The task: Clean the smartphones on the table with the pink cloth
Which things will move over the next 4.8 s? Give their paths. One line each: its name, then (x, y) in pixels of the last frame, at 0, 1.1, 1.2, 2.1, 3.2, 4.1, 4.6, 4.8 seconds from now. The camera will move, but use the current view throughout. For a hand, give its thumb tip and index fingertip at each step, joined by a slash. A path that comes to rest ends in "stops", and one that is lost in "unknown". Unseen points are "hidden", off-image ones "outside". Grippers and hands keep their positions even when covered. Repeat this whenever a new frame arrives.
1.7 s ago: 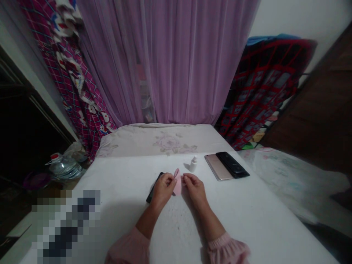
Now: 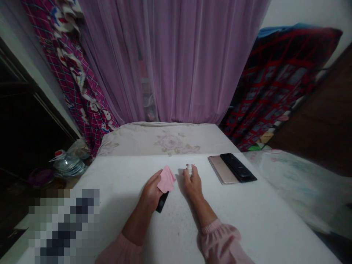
pink cloth: (166, 179) (160, 171) stops
small white spray bottle: (189, 172) (185, 172) (182, 165) (176, 165) (172, 174) (172, 175) (201, 164) (199, 167)
left hand: (162, 176)/(163, 171) (159, 164)/(158, 164) (158, 165)/(158, 163) (157, 163)/(157, 162) (154, 163)/(160, 162) (151, 164)/(162, 162) (150, 165)/(159, 162) (150, 165)/(159, 163)
right hand: (185, 170)/(185, 166) (184, 166)/(181, 163) (180, 165)/(180, 159) (173, 167)/(174, 160) (167, 176)/(167, 165) (168, 177)/(166, 167) (193, 164)/(204, 153) (195, 166)/(204, 157)

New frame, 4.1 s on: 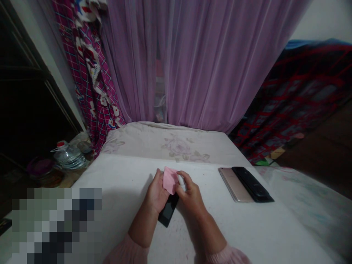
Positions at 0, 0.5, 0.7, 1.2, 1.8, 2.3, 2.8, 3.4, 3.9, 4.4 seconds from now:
pink cloth: (170, 180) (169, 180) (168, 179) (171, 181) (171, 202) (169, 204) (167, 206) (173, 186) (167, 196) (173, 196)
small white spray bottle: (182, 183) (214, 175) (211, 178) (216, 182) stops
left hand: (161, 168)/(173, 168) (159, 169)/(169, 167) (158, 170)/(168, 168) (161, 171)/(170, 169) (167, 187)/(172, 187) (162, 190)/(169, 189) (160, 189)/(168, 190) (174, 225)/(162, 198) (168, 219)/(161, 196) (161, 220)/(162, 193)
right hand: (178, 185)/(176, 173) (205, 174)/(219, 164) (207, 176)/(216, 167) (214, 182)/(232, 174) (183, 194)/(180, 191) (179, 202)/(174, 199) (168, 211)/(167, 203) (176, 186)/(173, 183) (172, 208)/(167, 194) (176, 206)/(173, 192)

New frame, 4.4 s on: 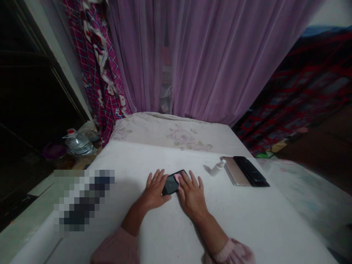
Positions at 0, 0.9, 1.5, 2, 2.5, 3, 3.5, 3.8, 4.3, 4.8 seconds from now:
pink cloth: (178, 178) (183, 175) (184, 174) (186, 175) (173, 173) (184, 179) (192, 180) (173, 183) (191, 176) (194, 186)
right hand: (180, 187)/(178, 176) (183, 180)/(184, 170) (181, 180)/(184, 169) (186, 180)/(188, 170) (168, 186)/(169, 172) (180, 188)/(182, 175) (185, 191)/(189, 176) (168, 202)/(170, 183) (186, 185)/(191, 173) (189, 197)/(192, 182)

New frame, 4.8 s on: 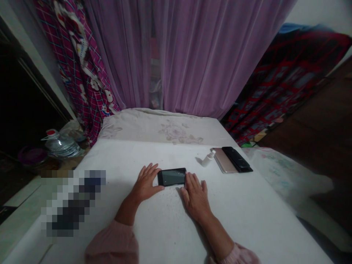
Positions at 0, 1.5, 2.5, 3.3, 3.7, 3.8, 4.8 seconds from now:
pink cloth: (188, 177) (185, 170) hidden (186, 172) (182, 171) (183, 172) (185, 177)
right hand: (183, 188)/(186, 174) (181, 178)/(184, 167) (164, 176)/(164, 170) (191, 174)/(188, 168) (187, 178)/(180, 172) (187, 178)/(181, 173) (187, 182)/(181, 179)

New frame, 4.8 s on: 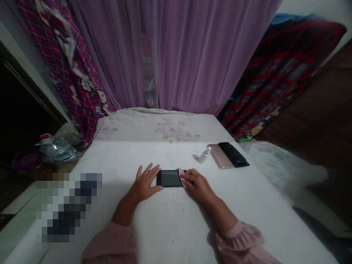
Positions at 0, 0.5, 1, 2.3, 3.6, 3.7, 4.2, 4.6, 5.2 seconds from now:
black smartphone: (172, 178) (171, 178) (171, 177) (170, 162) (171, 163) stops
pink cloth: (182, 176) (182, 177) (179, 168) (176, 160) (174, 159) (175, 159) (176, 159) (175, 162) (178, 167)
left hand: (161, 188)/(161, 170) (160, 185)/(161, 169) (160, 185)/(161, 166) (166, 166)/(163, 154) (172, 176)/(166, 159) unknown
right hand: (184, 181)/(178, 177) (185, 182)/(179, 179) (180, 171)/(175, 167) (176, 162)/(172, 157) (175, 163)/(171, 157) (176, 161)/(173, 156) (177, 160)/(173, 156) (179, 165)/(174, 162) (181, 171)/(177, 168)

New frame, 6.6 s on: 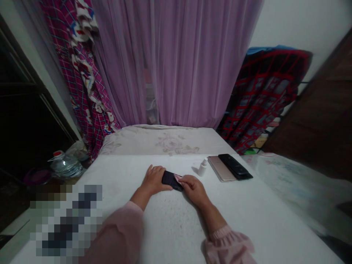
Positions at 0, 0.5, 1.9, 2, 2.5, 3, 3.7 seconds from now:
pink cloth: (178, 178) (170, 175) (170, 179) (171, 177) (171, 181) (172, 183) (173, 186)
left hand: (172, 189)/(168, 172) (164, 190)/(159, 176) stops
right hand: (182, 182)/(177, 182) (175, 178)/(170, 177) (175, 181)/(169, 179) (175, 180)/(169, 177) (175, 182)/(170, 182) (175, 184)/(171, 184) (176, 186)/(173, 187)

